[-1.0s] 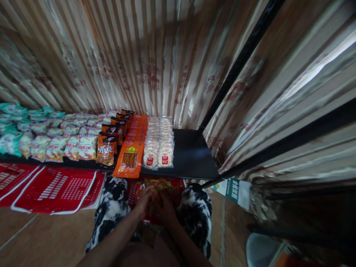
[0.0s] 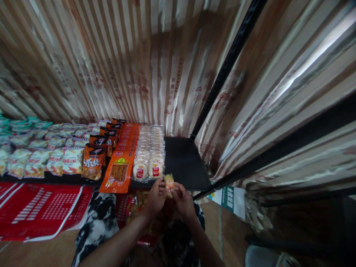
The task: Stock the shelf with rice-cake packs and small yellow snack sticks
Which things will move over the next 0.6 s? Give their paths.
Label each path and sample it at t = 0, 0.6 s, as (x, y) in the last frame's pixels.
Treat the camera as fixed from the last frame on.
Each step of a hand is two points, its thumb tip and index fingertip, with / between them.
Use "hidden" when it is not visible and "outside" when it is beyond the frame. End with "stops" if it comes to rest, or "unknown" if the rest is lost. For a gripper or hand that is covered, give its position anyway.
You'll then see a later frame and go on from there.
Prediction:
small yellow snack packet: (169, 184) (175, 172)
left hand: (167, 188)/(166, 180) (175, 180)/(176, 173)
right hand: (172, 188)/(171, 184) (178, 177)/(177, 173)

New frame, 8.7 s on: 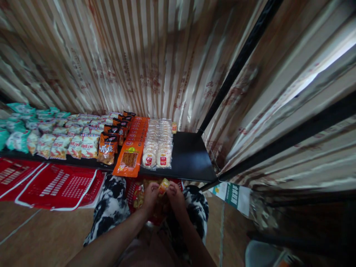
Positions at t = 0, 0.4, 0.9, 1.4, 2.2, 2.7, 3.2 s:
small yellow snack packet: (164, 187) (172, 180) (184, 170) (187, 158) (188, 143) (186, 133) (184, 128)
left hand: (161, 189)/(159, 187) (168, 184)/(168, 183) (179, 173)/(181, 173) (184, 162)/(186, 161) (187, 145)/(188, 146) (192, 136)/(195, 136) (188, 129)/(188, 129)
right hand: (167, 188)/(168, 183) (176, 181)/(176, 178) (186, 170)/(187, 167) (188, 161)/(190, 155) (189, 147)/(191, 143) (186, 139)/(188, 135) (183, 133)/(185, 129)

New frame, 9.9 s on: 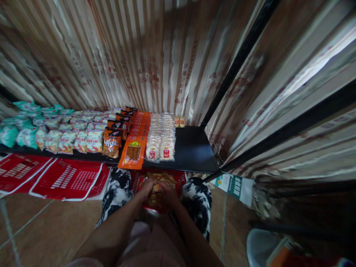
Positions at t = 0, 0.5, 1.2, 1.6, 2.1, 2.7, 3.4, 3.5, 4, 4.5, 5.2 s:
small yellow snack packet: (157, 188) (164, 186) (175, 182) (187, 170) (192, 154) (192, 147) (196, 137) (196, 135) (196, 128) (193, 123) (190, 122)
left hand: (156, 184)/(157, 184) (161, 178)/(161, 183) (176, 180)/(173, 178) (189, 168)/(184, 168) (188, 157)/(190, 157) (190, 152)/(190, 150) (194, 141)/(195, 141) (195, 140)/(195, 140) (196, 133)/(198, 133) (192, 131)/(188, 129) (191, 131)/(188, 129)
right hand: (160, 188)/(156, 183) (162, 190)/(162, 183) (173, 184)/(174, 177) (185, 174)/(187, 169) (192, 158)/(193, 154) (196, 154)/(194, 150) (197, 141)/(197, 140) (196, 140)/(197, 138) (196, 133)/(196, 132) (193, 127)/(195, 125) (191, 125)/(191, 125)

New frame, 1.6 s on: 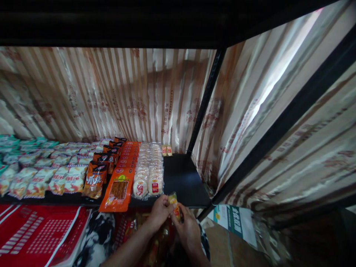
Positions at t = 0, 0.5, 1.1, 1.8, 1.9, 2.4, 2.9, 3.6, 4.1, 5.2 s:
small yellow snack packet: (175, 206) (179, 186) (179, 178) (182, 166) (182, 164) (181, 156) (178, 152) (175, 151) stops
left hand: (176, 204)/(172, 205) (176, 189)/(177, 189) (178, 183)/(177, 181) (181, 171)/(181, 170) (181, 169)/(182, 169) (181, 162)/(183, 162) (178, 160)/(174, 157) (177, 159)/(174, 157) (178, 163)/(180, 162) unknown
right hand: (174, 212)/(176, 205) (180, 191)/(181, 185) (184, 185)/(182, 181) (183, 171)/(183, 169) (183, 169)/(183, 167) (182, 161)/(182, 160) (179, 155)/(180, 153) (177, 154)/(177, 153) (179, 155)/(178, 156) (155, 221)/(152, 229)

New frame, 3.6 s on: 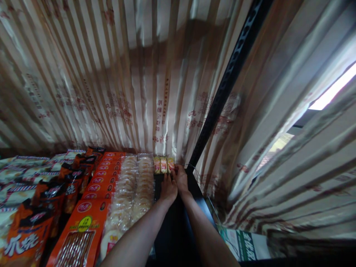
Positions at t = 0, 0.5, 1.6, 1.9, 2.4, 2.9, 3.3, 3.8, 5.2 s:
left hand: (173, 180)/(170, 175) (176, 188)/(179, 184) unknown
right hand: (174, 170)/(174, 168) (176, 173)/(175, 175) outside outside outside outside outside outside outside

